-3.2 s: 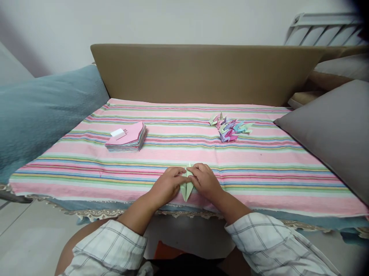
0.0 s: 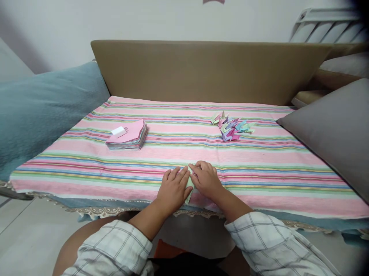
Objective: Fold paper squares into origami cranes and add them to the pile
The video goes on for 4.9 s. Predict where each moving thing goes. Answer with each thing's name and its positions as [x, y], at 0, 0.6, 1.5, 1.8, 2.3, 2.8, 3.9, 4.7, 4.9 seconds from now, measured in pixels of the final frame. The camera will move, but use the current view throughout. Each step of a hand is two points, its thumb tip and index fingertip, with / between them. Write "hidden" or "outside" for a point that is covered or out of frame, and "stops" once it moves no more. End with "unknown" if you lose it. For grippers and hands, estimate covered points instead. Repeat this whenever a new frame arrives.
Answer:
light green folded origami paper: [189, 182] [189, 182] [189, 183] [187, 185] [187, 184] [187, 184] [188, 175] [188, 172] [189, 172]
left hand: [191, 187]/[191, 172] [191, 187]/[191, 172] [191, 187]/[191, 173] [180, 182]/[187, 179] [180, 185]/[187, 183] [180, 188]/[187, 184] [184, 184]/[188, 180] [185, 182]/[189, 178] [184, 182]/[189, 177]
right hand: [192, 174]/[189, 165] [191, 174]/[190, 165] [192, 175]/[187, 166] [192, 175]/[187, 165] [192, 176]/[189, 166] [193, 181]/[188, 181] [201, 184]/[192, 185] [193, 186]/[190, 181] [195, 190]/[190, 183]

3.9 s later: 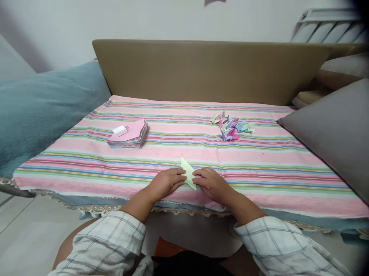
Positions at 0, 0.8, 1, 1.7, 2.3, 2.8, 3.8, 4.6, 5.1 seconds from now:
right hand: [201, 182]/[192, 183] [193, 184]/[190, 180] [195, 188]/[190, 181] [194, 187]/[193, 185] [196, 184]/[194, 185] [197, 184]/[193, 179] [195, 186]/[191, 184] [195, 187]/[190, 184] [196, 179]/[191, 177]

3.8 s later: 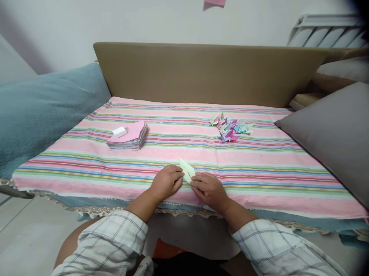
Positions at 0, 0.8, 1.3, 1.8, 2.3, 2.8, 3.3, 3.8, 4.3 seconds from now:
left hand: [182, 177]/[187, 176] [180, 182]/[188, 175] [185, 178]/[188, 173] [187, 179]/[187, 173] [190, 184]/[187, 173] stops
right hand: [194, 187]/[190, 185] [194, 188]/[189, 185] [195, 180]/[190, 178] [201, 185]/[193, 187] [204, 188]/[196, 191] [205, 189]/[197, 192] [206, 188]/[194, 188] [204, 190]/[196, 193] [201, 186]/[194, 186]

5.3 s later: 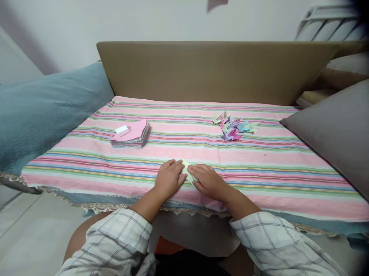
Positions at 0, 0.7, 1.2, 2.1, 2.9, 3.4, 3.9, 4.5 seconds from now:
right hand: [193, 181]/[186, 169] [193, 182]/[187, 170] [194, 179]/[190, 165] [194, 171]/[189, 168] [191, 168]/[185, 164] [190, 167]/[183, 160] [191, 167]/[182, 162] [191, 164]/[185, 157]

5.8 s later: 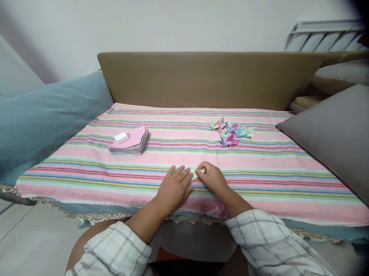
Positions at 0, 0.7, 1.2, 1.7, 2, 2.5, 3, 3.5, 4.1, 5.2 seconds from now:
left hand: [190, 185]/[193, 174] [193, 200]/[193, 175] [192, 202]/[193, 175] [191, 202]/[193, 176] unknown
right hand: [197, 170]/[198, 169] [202, 175]/[198, 173] [201, 183]/[191, 178] [204, 183]/[197, 178] [206, 181]/[201, 178] [211, 173]/[205, 170] [202, 167]/[204, 176] [200, 171]/[204, 177] [201, 172]/[204, 175] [188, 196]/[190, 172]

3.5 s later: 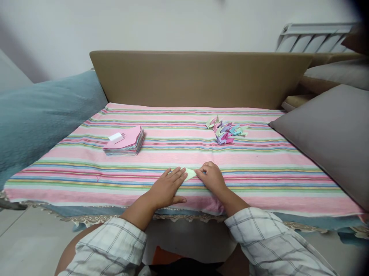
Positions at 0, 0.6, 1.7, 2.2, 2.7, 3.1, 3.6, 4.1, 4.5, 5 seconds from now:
light green folded origami paper: [189, 173] [189, 174] [187, 175] [183, 174] stops
left hand: [186, 202]/[188, 175] [187, 203]/[189, 177] [188, 204]/[193, 175] [180, 207]/[187, 181] [178, 206]/[184, 180] [176, 205]/[182, 180] [171, 203]/[174, 179] [174, 179]/[175, 173] [173, 176]/[171, 178] [173, 176]/[171, 179]
right hand: [196, 170]/[199, 176] [197, 171]/[200, 174] [184, 195]/[185, 171] [184, 198]/[185, 176] [186, 200]/[183, 178] unknown

